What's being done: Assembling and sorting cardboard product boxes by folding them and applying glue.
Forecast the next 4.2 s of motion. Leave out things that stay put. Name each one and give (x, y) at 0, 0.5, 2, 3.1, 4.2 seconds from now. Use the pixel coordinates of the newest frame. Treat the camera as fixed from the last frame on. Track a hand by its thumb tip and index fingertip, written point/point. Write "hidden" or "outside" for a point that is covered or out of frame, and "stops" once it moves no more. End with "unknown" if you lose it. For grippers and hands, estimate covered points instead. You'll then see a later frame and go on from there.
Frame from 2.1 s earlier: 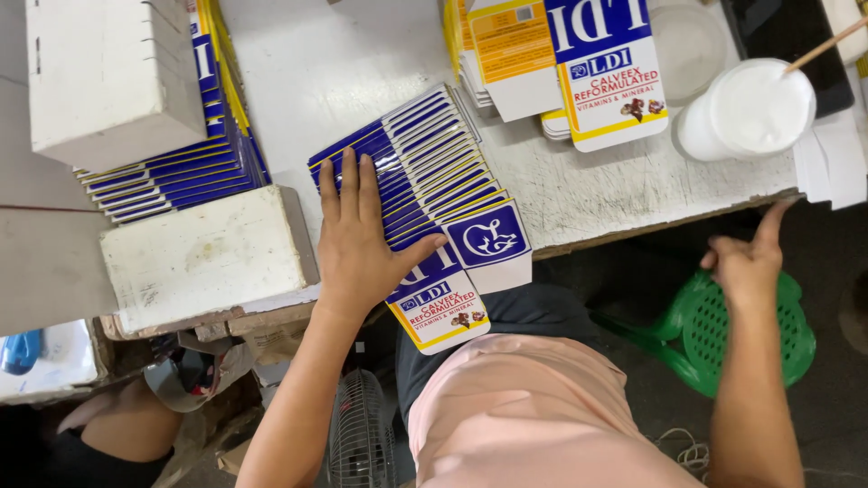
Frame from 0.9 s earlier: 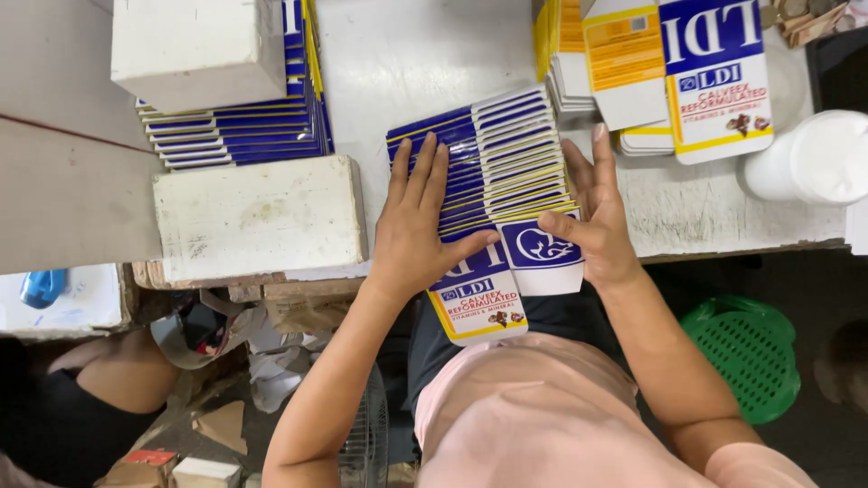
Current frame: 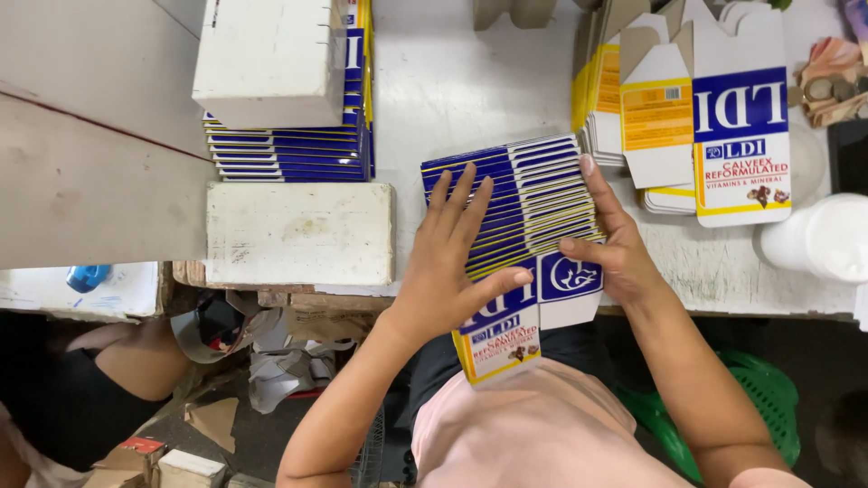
bunch of folded blue LDI cartons: (515, 237) (448, 166) (319, 54) (288, 108) (288, 108)
white block with black marks: (269, 52) (268, 41) (236, 0) outside outside
left hand: (524, 280)/(480, 179) (317, 10)/outside (306, 23)/outside (330, 23)/outside (288, 164)/(216, 140)
right hand: (560, 246)/(581, 162) (519, 171)/(536, 86) (344, 14)/outside outside outside

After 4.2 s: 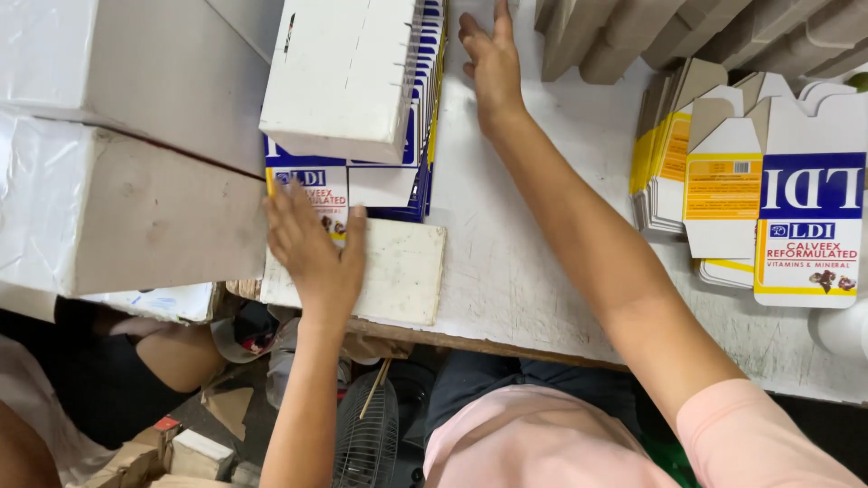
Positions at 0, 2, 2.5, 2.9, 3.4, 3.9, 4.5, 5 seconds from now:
white block with black marks: (342, 65) (342, 65) (342, 65) (357, 62) (368, 60) (367, 55) (364, 153) (364, 153)
single LDI carton blank: (773, 190) (773, 190) (773, 190) (773, 190) (773, 190) (773, 190) (807, 212) (690, 382)
left hand: (356, 211)/(289, 180) (130, 53)/(84, 29) unknown
right hand: (471, 39)/outside (498, 44)/(455, 31) (536, 81)/(514, 73) (573, 163)/(563, 136) (550, 199)/(542, 175) (538, 201)/(535, 172) (752, 284)/outside (746, 420)/(863, 322)

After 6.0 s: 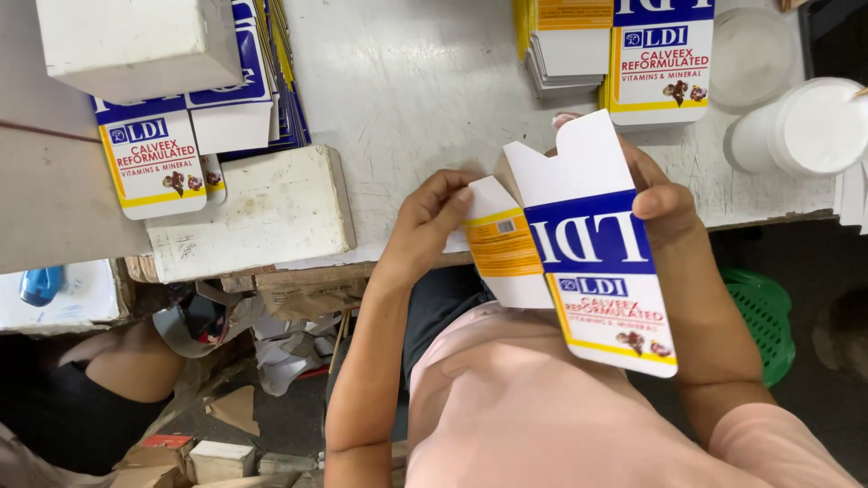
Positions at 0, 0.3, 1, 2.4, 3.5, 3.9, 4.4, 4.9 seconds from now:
single LDI carton blank: (570, 241) (529, 220) (491, 243) (495, 211) (501, 208) (506, 208) (502, 209) (512, 221)
left hand: (469, 196)/(473, 188) (422, 176)/(453, 171) (477, 224)/(478, 212) (500, 219)/(444, 174) (502, 226)/(441, 173) (502, 224)/(442, 172) (504, 225)/(442, 173) (515, 236)/(456, 185)
right hand: (640, 205)/(558, 128) (579, 183)/(592, 81) (563, 145)/(526, 118) (540, 195)/(594, 112) (786, 163)/(860, 111) (780, 195)/(821, 166) (805, 193)/(838, 166) (595, 192)/(585, 158)

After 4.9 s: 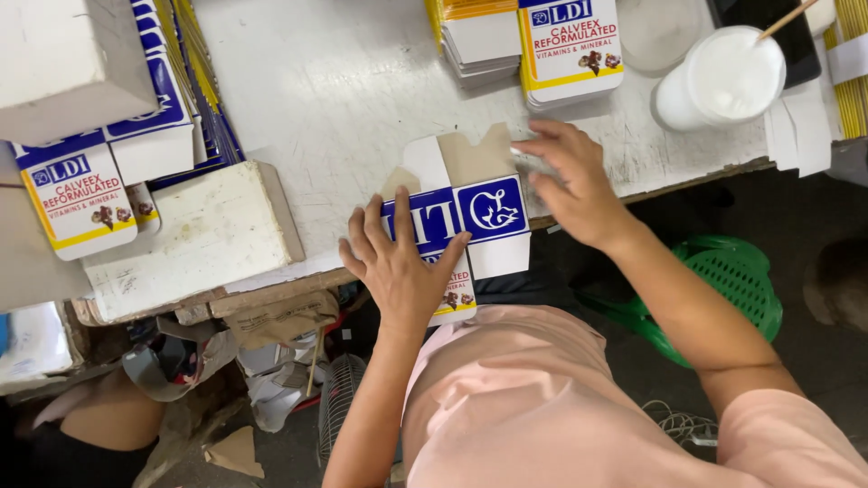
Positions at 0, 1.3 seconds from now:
single LDI carton blank: (454, 220) (479, 249)
left hand: (468, 235)/(401, 194) (438, 216)/(435, 195)
right hand: (534, 180)/(518, 150) (535, 160)/(542, 121)

